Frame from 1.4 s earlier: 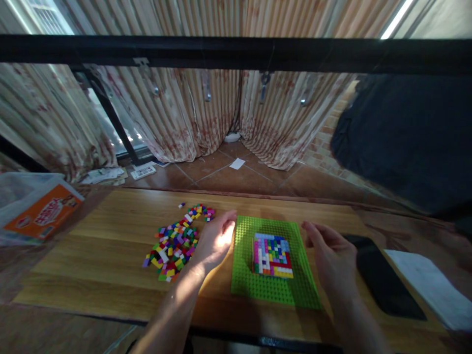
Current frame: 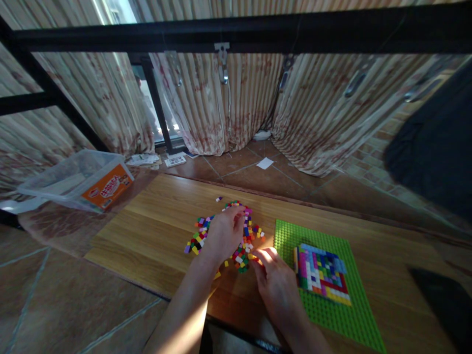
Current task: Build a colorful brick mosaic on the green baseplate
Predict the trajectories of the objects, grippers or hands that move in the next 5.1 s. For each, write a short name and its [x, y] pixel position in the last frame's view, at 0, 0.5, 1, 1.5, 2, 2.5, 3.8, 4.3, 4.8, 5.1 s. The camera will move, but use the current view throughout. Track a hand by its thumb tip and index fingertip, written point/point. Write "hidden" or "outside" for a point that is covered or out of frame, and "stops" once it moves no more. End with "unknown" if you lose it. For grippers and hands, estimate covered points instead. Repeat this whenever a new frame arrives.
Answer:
small orange brick: [251, 257] [280, 254] [310, 252] [342, 250] [337, 250] [341, 248] hidden hidden hidden hidden
left hand: [242, 217]/[247, 210] [246, 219]/[252, 214] [255, 223]/[260, 217] [257, 224]/[261, 219] [260, 227]/[265, 224] [241, 219]/[246, 215] [234, 231]/[242, 232] [242, 236]/[249, 234] [243, 236]/[249, 236] [251, 243]/[256, 243]
right hand: [256, 259]/[250, 253] [330, 244]/[322, 241] [346, 256]/[334, 253] [343, 253]/[334, 244] [338, 252]/[332, 247] [346, 248]/[338, 244] [304, 278]/[306, 243] stops

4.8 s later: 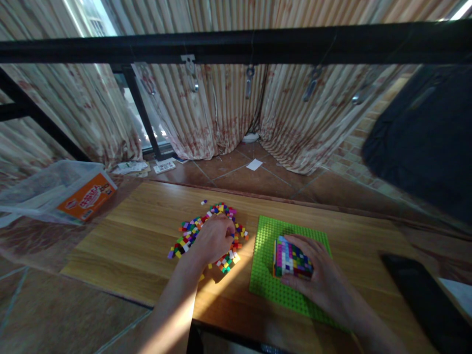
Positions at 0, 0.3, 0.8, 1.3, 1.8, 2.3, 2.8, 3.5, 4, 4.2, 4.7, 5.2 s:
small red brick: hidden hidden hidden [262, 238] [275, 240] [291, 242] [296, 245] hidden hidden hidden hidden hidden
left hand: [227, 237]/[233, 237] [234, 243]/[239, 243] [243, 234]/[246, 240] [262, 236]/[268, 237] [276, 239]/[282, 240] [292, 243]/[291, 247] [298, 244]/[296, 251] [247, 233]/[247, 237] [227, 236]/[235, 234] [216, 222]/[223, 219] [211, 217]/[212, 211] [215, 222]/[215, 217]
right hand: [285, 273]/[284, 238] [285, 273]/[284, 239] [284, 272]/[284, 239] [282, 272]/[284, 238] [289, 264]/[289, 236] [296, 253]/[292, 244] [300, 251]/[291, 242] [285, 252]/[277, 246] [282, 252]/[275, 247] [284, 253]/[276, 247] stops

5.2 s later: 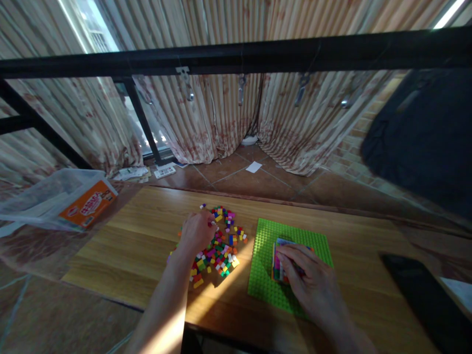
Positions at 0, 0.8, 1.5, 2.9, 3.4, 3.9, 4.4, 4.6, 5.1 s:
long white brick: hidden [219, 233] [278, 242] [286, 241] [292, 243] [295, 248] stops
left hand: [214, 226]/[215, 221] [214, 234]/[220, 233] [275, 244]/[279, 245] [293, 245]/[295, 238] [294, 246]/[296, 242] [258, 222]/[261, 219] [218, 228]/[224, 228] [221, 230]/[227, 228] [236, 220]/[234, 208]
right hand: [283, 257]/[275, 253] [282, 257]/[274, 253] [316, 241]/[309, 239] [302, 247]/[301, 241] [302, 249]/[301, 242] [319, 240]/[314, 239] [313, 240]/[312, 240] [312, 240]/[310, 239] [309, 241]/[307, 240]

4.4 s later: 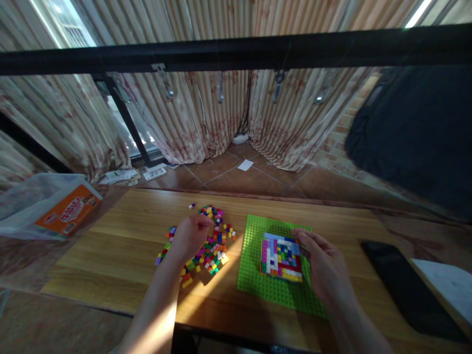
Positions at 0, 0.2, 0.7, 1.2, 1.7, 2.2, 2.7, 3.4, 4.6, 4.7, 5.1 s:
left hand: [207, 227]/[214, 227] [210, 228]/[216, 227] [225, 218]/[223, 206] [217, 220]/[218, 219] [209, 213]/[214, 209] [210, 231]/[218, 230] [221, 229]/[224, 231] [261, 240]/[265, 241] [268, 236]/[268, 237] stops
right hand: [297, 233]/[296, 233] [296, 232]/[295, 232] [293, 234]/[292, 233] [292, 232]/[291, 233] [286, 234]/[285, 236] [285, 236]/[284, 236] [285, 236]/[282, 236] [296, 230]/[292, 232] [280, 235]/[277, 233] stops

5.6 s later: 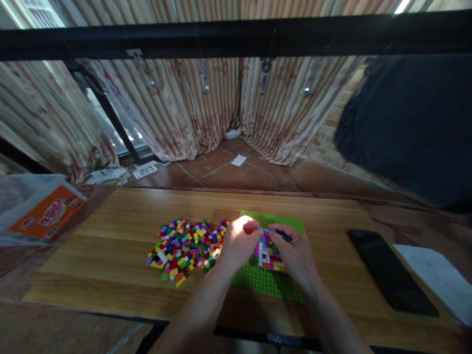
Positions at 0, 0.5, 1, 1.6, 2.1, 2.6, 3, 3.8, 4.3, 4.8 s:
small yellow brick: hidden hidden hidden [217, 259] [216, 255] [257, 236] stops
left hand: [260, 233]/[261, 231] [211, 222]/[217, 220] [218, 224]/[225, 223] [209, 220]/[215, 218] [210, 220]/[216, 219] [234, 227]/[240, 228] [247, 236]/[254, 237] [254, 232]/[258, 239] [252, 231]/[255, 242] [253, 233]/[256, 243]
right hand: [270, 232]/[268, 228] [270, 230]/[269, 229] [271, 229]/[269, 229] [220, 267]/[216, 264] [222, 261]/[216, 260] [259, 243]/[253, 234] [261, 237]/[258, 231] [263, 237]/[262, 229] [266, 239]/[258, 234] [264, 242]/[254, 235]

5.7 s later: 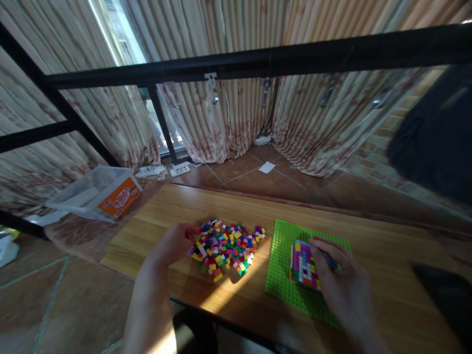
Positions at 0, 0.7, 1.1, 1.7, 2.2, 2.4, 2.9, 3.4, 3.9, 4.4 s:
small white brick: hidden hidden hidden [283, 240] [299, 249] [286, 240] [288, 247] [292, 256] [292, 255] [293, 252]
small magenta brick: hidden hidden hidden [289, 243] [310, 251] [336, 248] [309, 254] hidden hidden hidden
left hand: [194, 242]/[201, 241] [208, 245]/[205, 245] [211, 241]/[208, 243] [290, 250]/[286, 249] [307, 259]/[303, 258] [290, 248]/[287, 247] [289, 255]/[294, 248] [291, 261]/[299, 253] [291, 261]/[300, 252] [293, 261]/[303, 255]
right hand: [315, 249]/[309, 245] [310, 249]/[306, 245] [311, 249]/[305, 246] [291, 249]/[285, 244] [316, 254]/[305, 253] [340, 252]/[332, 252] [313, 254]/[308, 253] [307, 249]/[305, 251] [309, 251]/[303, 251] [309, 253]/[303, 250]

